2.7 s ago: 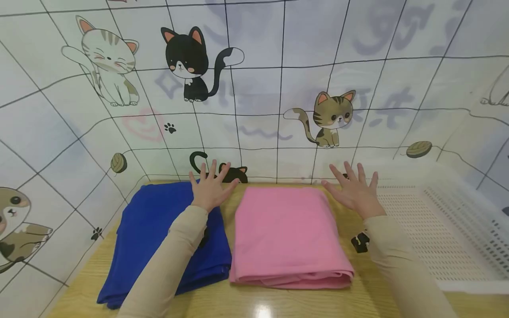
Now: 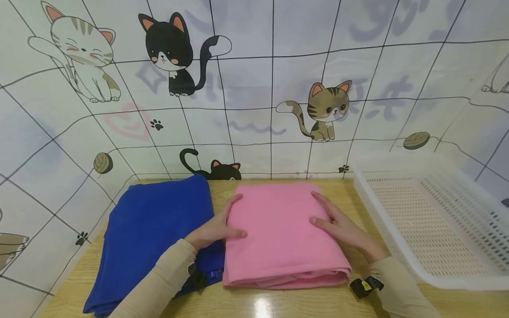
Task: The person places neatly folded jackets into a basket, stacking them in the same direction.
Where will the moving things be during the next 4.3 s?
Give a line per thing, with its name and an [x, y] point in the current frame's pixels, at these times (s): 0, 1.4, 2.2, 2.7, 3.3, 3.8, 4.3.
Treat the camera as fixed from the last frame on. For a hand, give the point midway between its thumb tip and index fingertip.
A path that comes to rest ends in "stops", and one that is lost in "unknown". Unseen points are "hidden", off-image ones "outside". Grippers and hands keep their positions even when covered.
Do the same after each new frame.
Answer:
folded pink jacket: [281, 233] [278, 219] [276, 216] [277, 213] [294, 206] [314, 199] [335, 194]
left hand: [247, 213] [242, 196] [239, 189] [240, 187] [254, 181] [271, 174] [288, 170]
right hand: [316, 205] [320, 195] [319, 194] [320, 187] [337, 178] [357, 171] [378, 166]

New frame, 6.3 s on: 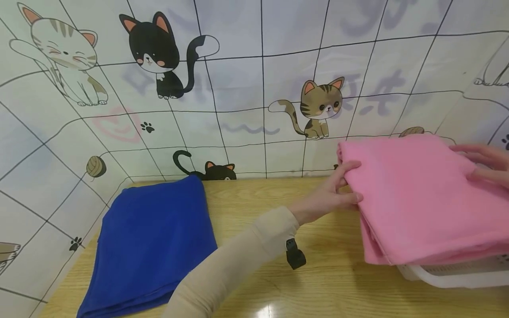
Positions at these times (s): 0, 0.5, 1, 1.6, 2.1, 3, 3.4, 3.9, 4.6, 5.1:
folded pink jacket: [425, 194] [437, 200] [444, 205] [435, 207] [420, 217] stops
left hand: [366, 181] [383, 189] [392, 192] [394, 200] [371, 190] [312, 190] [296, 199] [281, 201] [269, 200] [264, 200]

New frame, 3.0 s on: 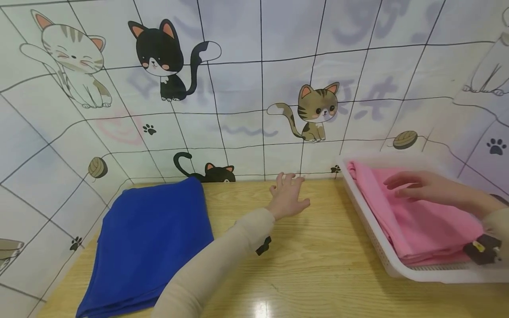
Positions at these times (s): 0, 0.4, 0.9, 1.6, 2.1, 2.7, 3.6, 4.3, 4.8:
left hand: [310, 190] [294, 199] [280, 201] [268, 200] [263, 200] [249, 202] [220, 201] [187, 196] [163, 197]
right hand: [394, 190] [387, 187] [369, 182] [343, 182] [326, 184] [307, 188] [285, 197] [269, 199] [256, 201]

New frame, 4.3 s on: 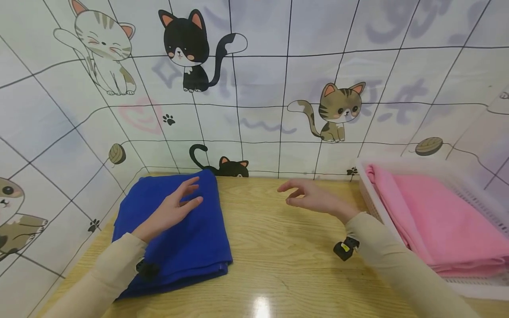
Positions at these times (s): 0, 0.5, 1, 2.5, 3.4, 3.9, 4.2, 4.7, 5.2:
folded blue jacket: [168, 231] [168, 231] [168, 231] [168, 232] [186, 237] [193, 239] [195, 240] [203, 243] [204, 242]
left hand: [203, 188] [181, 187] [160, 192] [129, 216] [145, 227] [154, 226] [155, 224] [159, 224] [165, 225]
right hand: [285, 197] [272, 198] [253, 204] [245, 205] [235, 207] [234, 209] [235, 210] [241, 211] [241, 209]

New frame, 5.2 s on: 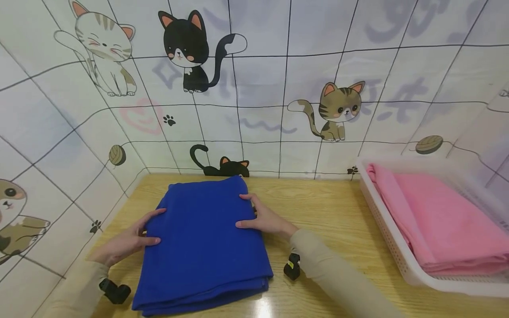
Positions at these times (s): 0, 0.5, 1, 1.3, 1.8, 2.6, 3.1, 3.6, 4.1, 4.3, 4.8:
folded blue jacket: [205, 242] [209, 239] [222, 231] [230, 229] [238, 228] [255, 228] [263, 228] [269, 227] [278, 223] [281, 221] [293, 221]
left hand: [166, 225] [171, 219] [181, 211] [189, 208] [197, 207] [211, 209] [219, 208] [225, 203] [233, 197] [237, 195] [247, 192]
right hand: [242, 209] [247, 207] [260, 201] [268, 200] [276, 200] [291, 199] [300, 201] [309, 199] [319, 194] [325, 193] [339, 194]

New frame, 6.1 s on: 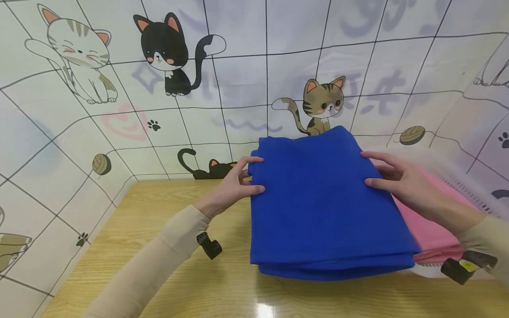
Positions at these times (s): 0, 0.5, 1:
folded blue jacket: [324, 200] [348, 197] [378, 195]
left hand: [267, 175] [291, 169] [316, 164]
right hand: [367, 167] [393, 164] [421, 161]

